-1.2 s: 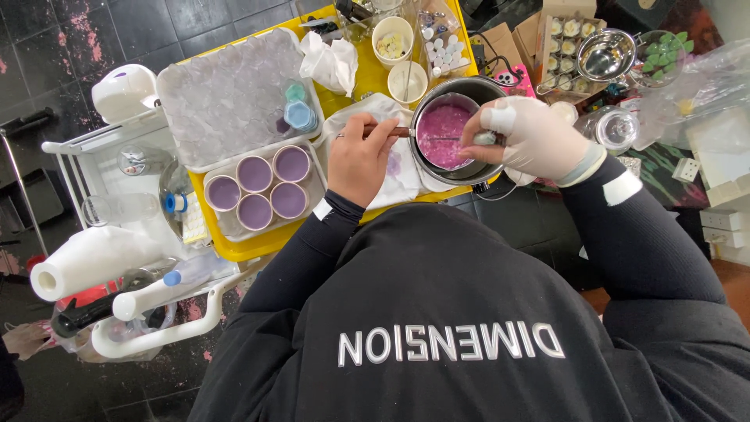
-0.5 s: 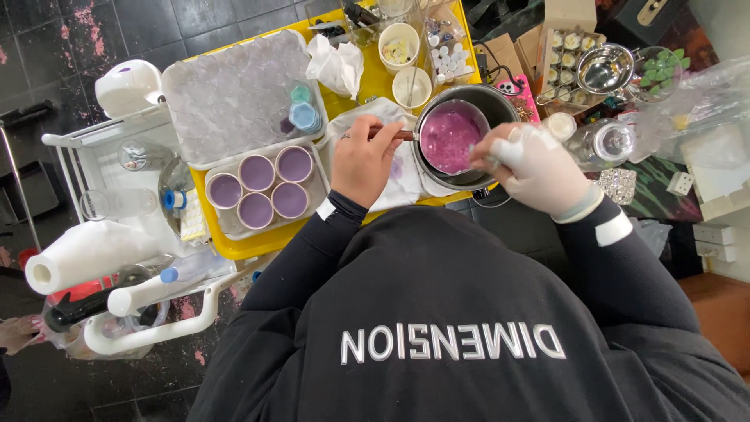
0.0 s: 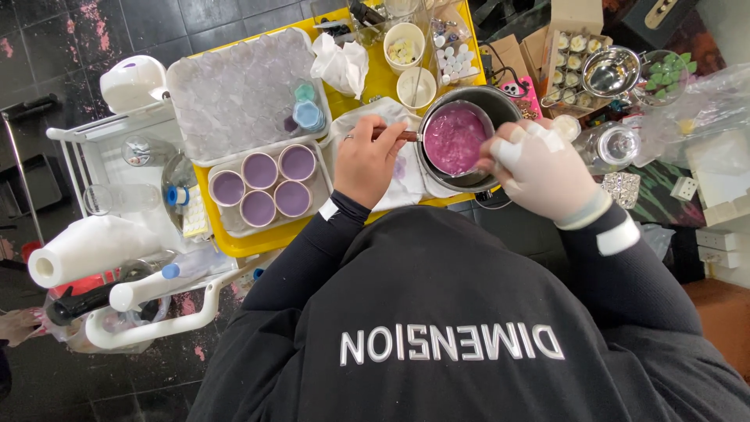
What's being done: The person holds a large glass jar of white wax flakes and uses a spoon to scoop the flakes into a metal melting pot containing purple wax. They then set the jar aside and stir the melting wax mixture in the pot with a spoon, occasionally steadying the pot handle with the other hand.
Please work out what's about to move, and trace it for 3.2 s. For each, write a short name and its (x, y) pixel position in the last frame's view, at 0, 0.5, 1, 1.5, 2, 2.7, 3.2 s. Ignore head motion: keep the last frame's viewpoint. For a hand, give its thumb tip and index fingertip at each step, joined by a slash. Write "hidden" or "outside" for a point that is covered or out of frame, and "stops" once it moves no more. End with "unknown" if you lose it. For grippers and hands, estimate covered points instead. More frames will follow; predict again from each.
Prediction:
metal stirring spoon: (472, 166) (471, 173) (473, 172) (490, 146) (492, 132) (506, 138) (491, 145)
left hand: (402, 142)/(403, 124) (402, 142)/(403, 125) (403, 142)/(402, 124) (403, 143)/(403, 125) (404, 141)/(405, 124) (356, 86)/(355, 78) (339, 25)/(344, 17)
right hand: (479, 165)/(488, 158) (476, 192)/(489, 185) (480, 176)/(490, 171) (515, 122)/(513, 145) (523, 102)/(516, 125) (540, 115)/(539, 115) (530, 133)/(525, 138)

